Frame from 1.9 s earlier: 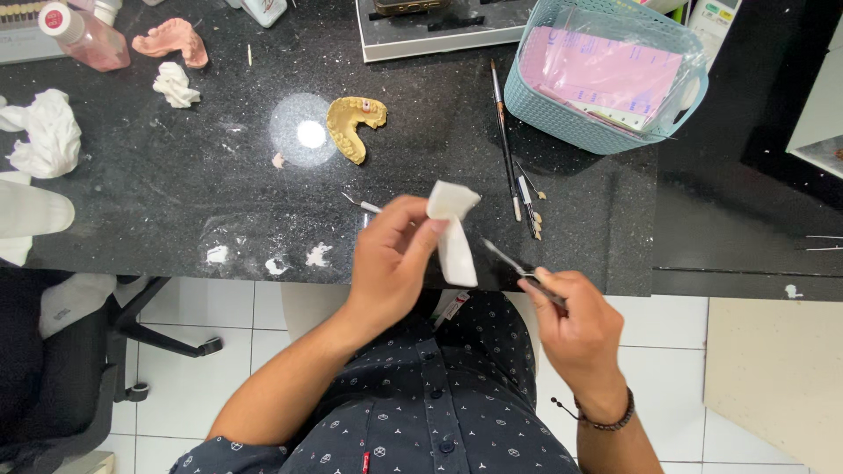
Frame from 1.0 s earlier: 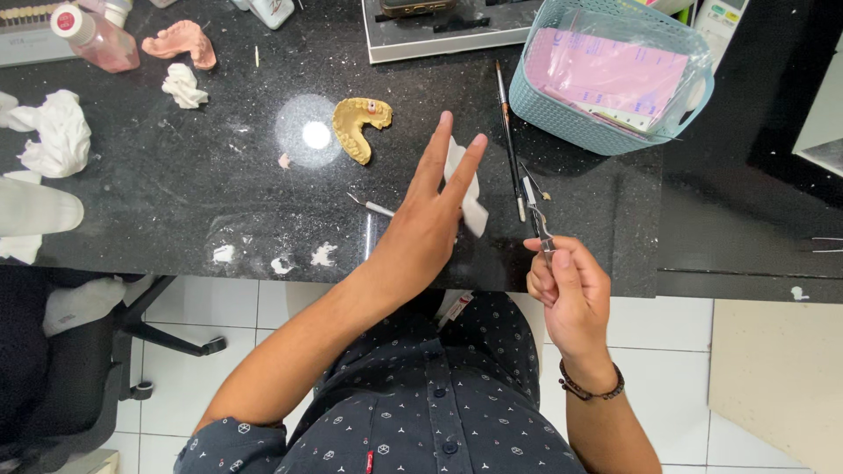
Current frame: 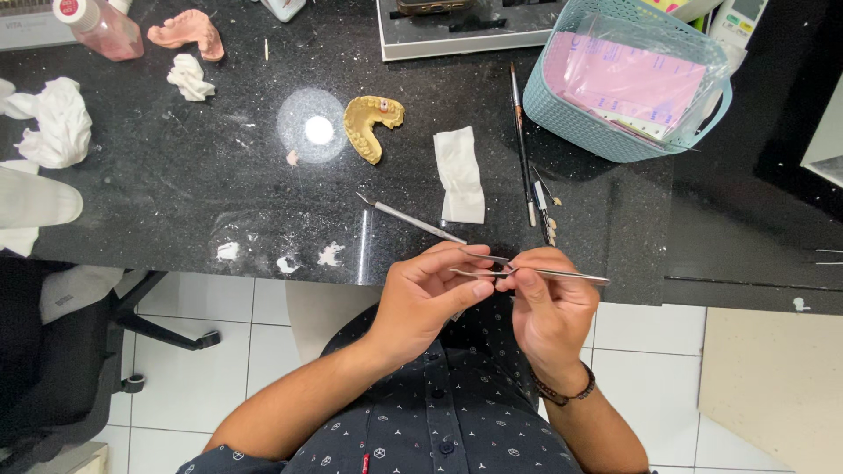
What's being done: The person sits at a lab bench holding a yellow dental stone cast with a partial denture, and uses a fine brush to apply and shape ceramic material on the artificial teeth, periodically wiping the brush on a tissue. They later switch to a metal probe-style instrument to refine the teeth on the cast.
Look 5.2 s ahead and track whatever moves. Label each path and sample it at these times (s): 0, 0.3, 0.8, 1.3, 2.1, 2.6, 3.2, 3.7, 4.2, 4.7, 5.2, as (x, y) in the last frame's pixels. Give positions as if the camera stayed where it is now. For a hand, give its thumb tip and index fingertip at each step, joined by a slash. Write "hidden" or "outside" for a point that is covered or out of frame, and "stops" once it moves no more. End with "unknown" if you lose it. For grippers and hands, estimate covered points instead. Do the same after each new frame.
metal tweezers: (529, 270) (586, 264) (666, 250) (619, 207) stops
yellow dental stone cast: (367, 124) (367, 124) (365, 126) (315, 139) (336, 287) (336, 284) (382, 294) (359, 301) (353, 316) (308, 292) (276, 290)
silver craft knife: (412, 220) (412, 220) (412, 220) (412, 220) (412, 220) (412, 220) (412, 220) (412, 220) (392, 199) (503, 198) (511, 219)
left hand: (483, 289)/(488, 253) (414, 235)/(370, 158) (371, 175)/(340, 58) (334, 197)/(323, 109) (359, 349)/(352, 252) (364, 343)/(349, 246) (397, 301)/(363, 278) (395, 336)/(345, 269) (390, 357)/(345, 283) (351, 332)/(293, 264) (327, 327)/(260, 260)
right hand: (526, 273)/(519, 264) (578, 264)/(578, 253) (641, 251)/(648, 223) (608, 220)/(626, 199) unknown

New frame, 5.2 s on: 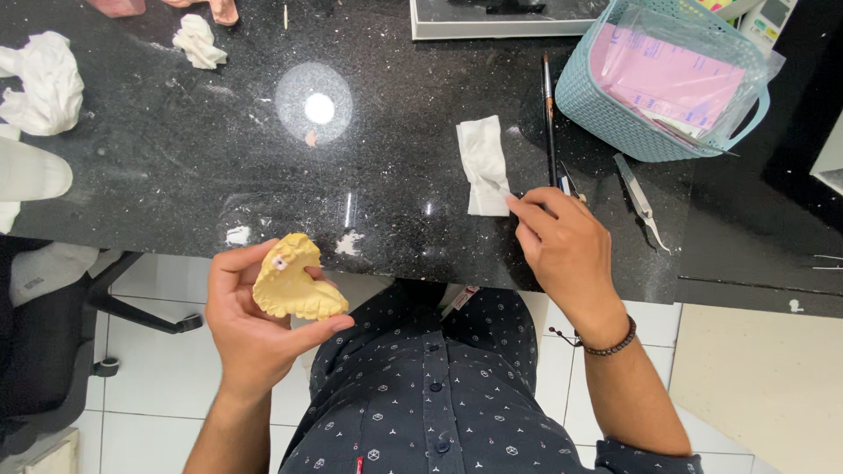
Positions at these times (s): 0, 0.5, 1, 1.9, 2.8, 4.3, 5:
yellow dental stone cast: (294, 279) (321, 287) (384, 296) (414, 317) (440, 337) (411, 351) (407, 313)
silver craft knife: (537, 215) (545, 207) (585, 267) (504, 289) (527, 313) (531, 328) (517, 289)
left hand: (344, 318)/(274, 247) (364, 334)/(315, 249) (401, 340)/(399, 275) (440, 357)/(428, 297) (427, 347)/(452, 298) (415, 368)/(407, 314) (420, 337)/(418, 272)
right hand: (525, 218)/(515, 201) (544, 217)/(540, 197) (567, 273)/(547, 256) (463, 299)/(471, 267) (480, 316)/(502, 299) (501, 330)/(495, 310) (498, 298)/(485, 268)

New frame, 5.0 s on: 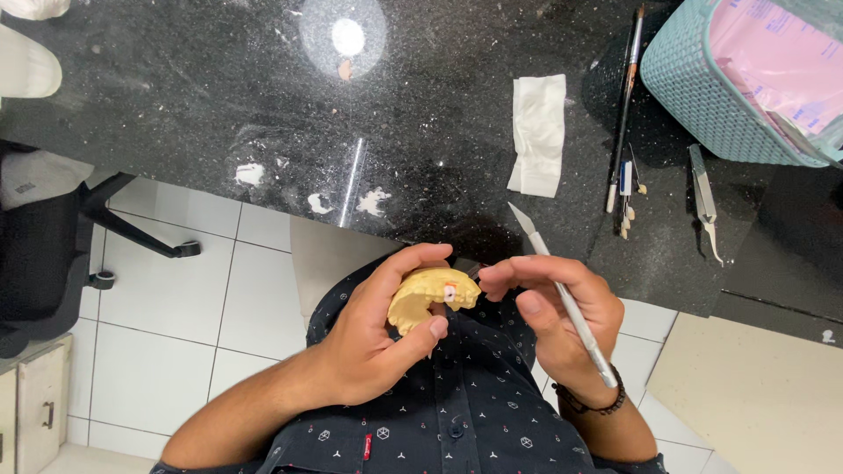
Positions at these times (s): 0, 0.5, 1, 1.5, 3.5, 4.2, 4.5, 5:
yellow dental stone cast: (428, 295) (425, 292) (426, 293) (425, 292) (361, 285) (421, 274) (424, 275) (428, 307)
silver craft knife: (564, 294) (610, 335) (584, 362) (580, 362) hidden (593, 127) stops
small white stick: hidden hidden hidden hidden hidden (521, 236) (551, 259) (548, 300)
left hand: (439, 323)/(445, 251) (442, 327)/(441, 245) (454, 335)/(439, 247) (458, 334)/(435, 239) (414, 340)/(368, 215) (442, 333)/(429, 224) (446, 335)/(428, 221) (466, 362)/(451, 247)
right hand: (535, 297)/(522, 259) (558, 322)/(549, 282) (515, 342)/(517, 317) (508, 333)/(516, 311) outside (527, 242)/(529, 222) (555, 268)/(558, 252) (546, 301)/(551, 287)

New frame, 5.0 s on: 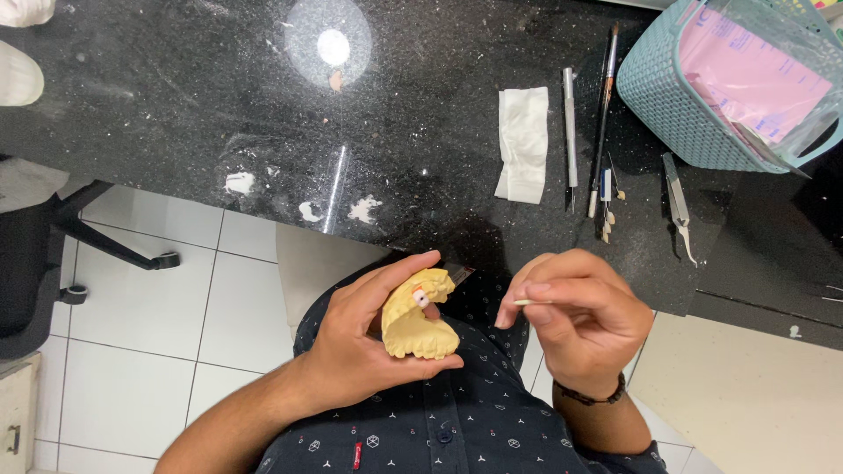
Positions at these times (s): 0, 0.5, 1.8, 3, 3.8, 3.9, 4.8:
yellow dental stone cast: (416, 313) (422, 334) (419, 341) stops
small white stick: (532, 303) (456, 341) (440, 339) stops
left hand: (453, 366)/(437, 254) (460, 360)/(431, 279) (460, 364)/(432, 285) (457, 365)/(431, 288) stops
right hand: (530, 304)/(534, 290) (470, 347)/(475, 334) (454, 349)/(462, 337) (446, 350)/(455, 335) (441, 350)/(452, 335) stops

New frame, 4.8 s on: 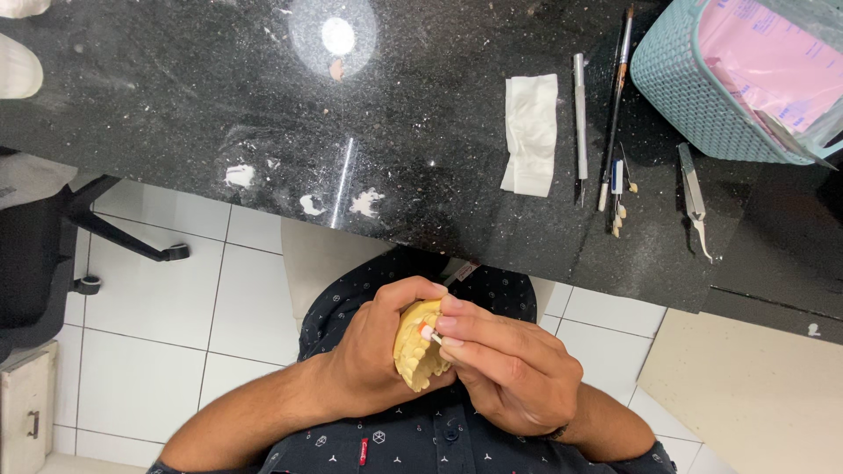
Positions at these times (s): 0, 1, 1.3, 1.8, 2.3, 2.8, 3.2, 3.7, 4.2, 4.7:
small white stick: (437, 340) (446, 342) (446, 341) (444, 337) (444, 338) (446, 339) (445, 338) (450, 342) (453, 342) (547, 304)
right hand: (441, 349)/(452, 333) (451, 348)/(464, 338) (455, 346)/(466, 336) (453, 345)/(463, 332) (450, 347)/(461, 334) (452, 345)/(463, 331) (452, 345)/(463, 332) (460, 344)/(470, 336) (461, 347)/(474, 339) (562, 301)/(563, 285)

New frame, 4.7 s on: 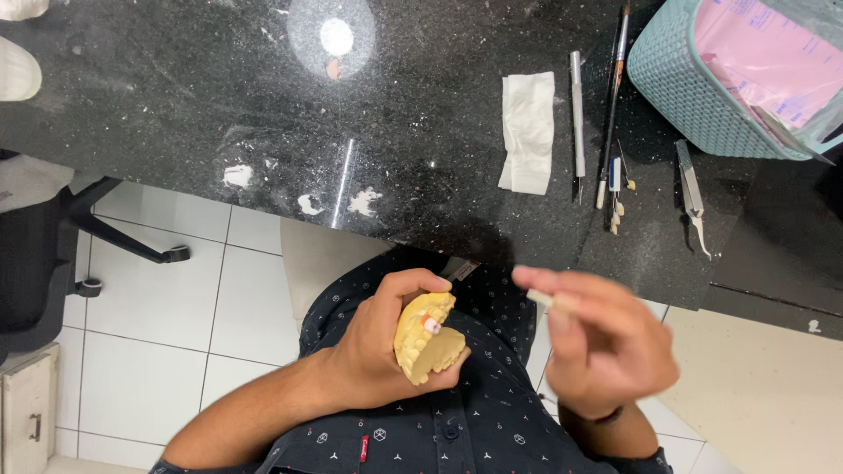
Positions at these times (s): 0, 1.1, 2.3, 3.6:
silver craft knife: (577, 125) (710, 114) (600, 371) (586, 401)
small white stick: (543, 300) (579, 148) stops
left hand: (464, 362)/(438, 280) (457, 335)/(460, 265) (449, 328)/(464, 270) (449, 340)/(470, 280)
right hand: (558, 297)/(559, 281) (676, 152)/(672, 152) (520, 327)/(537, 321) (498, 389)/(513, 352)

